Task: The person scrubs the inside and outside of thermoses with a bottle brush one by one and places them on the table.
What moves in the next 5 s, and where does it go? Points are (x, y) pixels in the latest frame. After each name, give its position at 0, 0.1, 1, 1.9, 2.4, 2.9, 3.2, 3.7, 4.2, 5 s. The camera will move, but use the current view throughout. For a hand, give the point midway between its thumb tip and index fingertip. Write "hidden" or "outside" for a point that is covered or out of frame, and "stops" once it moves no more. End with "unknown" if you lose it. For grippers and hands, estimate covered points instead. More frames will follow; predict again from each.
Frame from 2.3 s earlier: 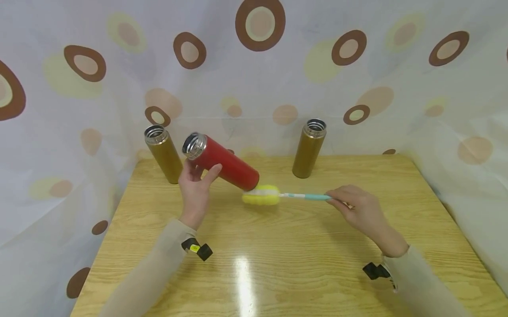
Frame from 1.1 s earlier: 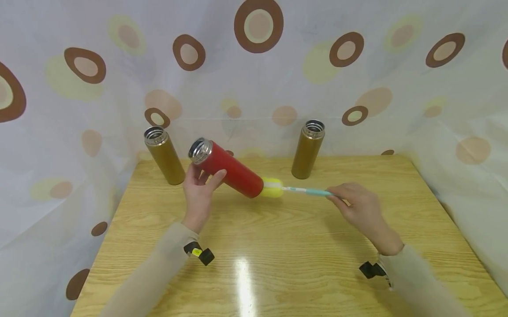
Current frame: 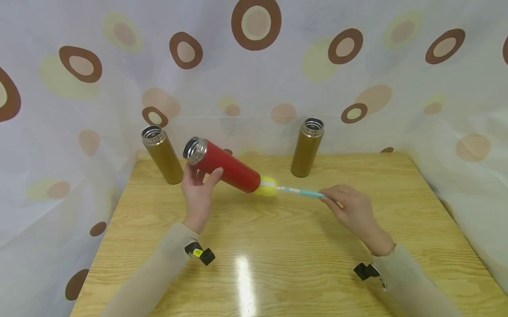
red thermos: (223, 166) (220, 163) (224, 165) (205, 157) (198, 152) stops
bottle brush with yellow sponge and teal handle: (295, 190) (295, 193) (295, 193) (307, 196) (309, 193) (307, 192) (309, 194) (311, 196) (313, 198) (333, 196)
left hand: (220, 159) (217, 157) (220, 159) (208, 148) (203, 143) (202, 143) (200, 144) (201, 144) (202, 145) (221, 178)
right hand: (323, 195) (323, 196) (324, 196) (339, 204) (341, 203) (343, 201) (348, 196) (349, 196) (352, 196) (369, 181)

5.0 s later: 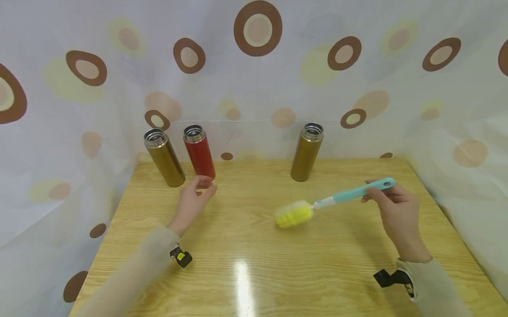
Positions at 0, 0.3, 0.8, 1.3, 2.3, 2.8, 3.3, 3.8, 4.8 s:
gold thermos: (306, 152) (306, 152) (306, 152) (306, 152) (307, 153) (306, 157) (293, 165) (281, 177) (268, 195)
bottle brush with yellow sponge and teal handle: (333, 200) (344, 197) (355, 196) (362, 197) (363, 201) (363, 202) (356, 202) (354, 200) (364, 174)
left hand: (221, 181) (238, 186) (266, 175) (291, 159) (311, 150) (311, 156) (299, 163) (288, 176) (275, 193)
right hand: (368, 185) (378, 182) (390, 180) (398, 180) (397, 183) (398, 184) (390, 182) (388, 179) (412, 148)

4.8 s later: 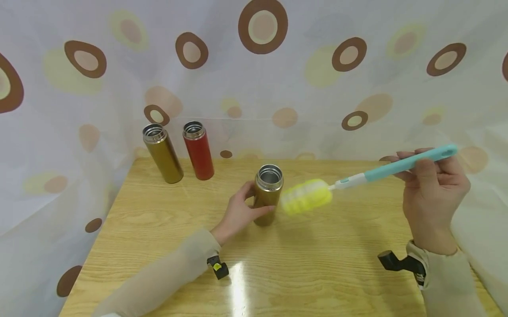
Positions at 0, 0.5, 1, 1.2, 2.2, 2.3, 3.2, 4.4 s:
bottle brush with yellow sponge and teal handle: (365, 178) (361, 150) (340, 141) (335, 138) (311, 137) (310, 136) (299, 140) (281, 153)
right hand: (415, 153) (420, 129) (391, 116) (383, 109) (346, 105) (342, 105) (319, 110) (290, 130)

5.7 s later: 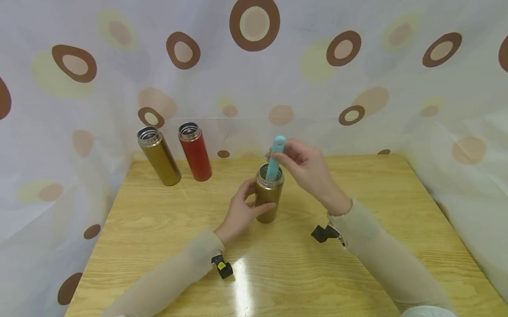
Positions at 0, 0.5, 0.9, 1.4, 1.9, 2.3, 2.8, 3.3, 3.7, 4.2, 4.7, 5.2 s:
gold thermos: (268, 195) (267, 191) (265, 186) (263, 185) (259, 186) (259, 186) (259, 185) (261, 187) (259, 187) (263, 188) stops
bottle brush with yellow sponge and teal handle: (271, 178) (286, 164) (284, 169) (275, 178) (290, 166) (273, 180) (294, 165) (276, 179) (292, 167) (277, 180) (289, 170) (287, 176)
left hand: (274, 189) (272, 189) (269, 187) (267, 186) (265, 188) (265, 187) (264, 188) (266, 188) (263, 189) (267, 189) stops
right hand: (277, 156) (298, 140) (307, 143) (305, 152) (327, 139) (309, 155) (333, 136) (311, 152) (331, 139) (314, 152) (327, 144) (328, 149)

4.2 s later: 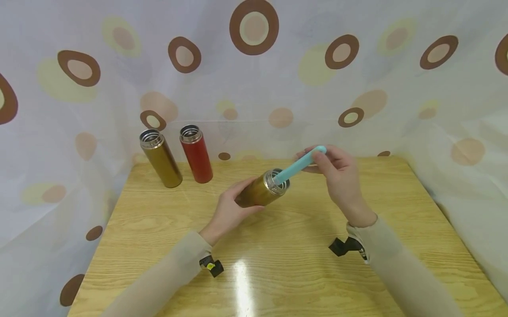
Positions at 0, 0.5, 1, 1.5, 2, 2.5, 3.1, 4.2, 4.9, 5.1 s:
bottle brush with yellow sponge and teal handle: (277, 180) (289, 171) (286, 177) (284, 178) (293, 172) (280, 181) (296, 170) (293, 171) (298, 171) (298, 169)
right hand: (313, 153) (326, 145) (326, 150) (323, 154) (333, 148) (318, 157) (336, 145) (333, 148) (337, 147) (337, 147)

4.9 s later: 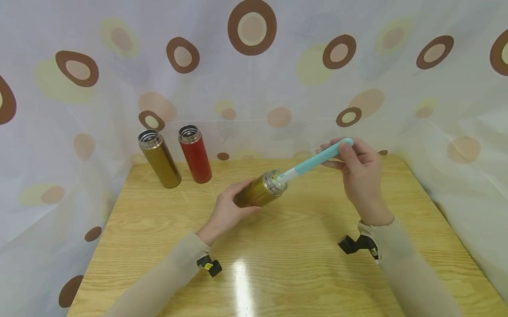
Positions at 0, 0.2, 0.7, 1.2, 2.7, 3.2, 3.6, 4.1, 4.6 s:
bottle brush with yellow sponge and teal handle: (296, 170) (297, 169) (281, 181) (291, 170) (295, 170) (282, 180) (291, 173) (284, 175) (289, 174)
right hand: (335, 146) (335, 146) (318, 156) (330, 147) (336, 147) (318, 157) (330, 150) (316, 153) (323, 152)

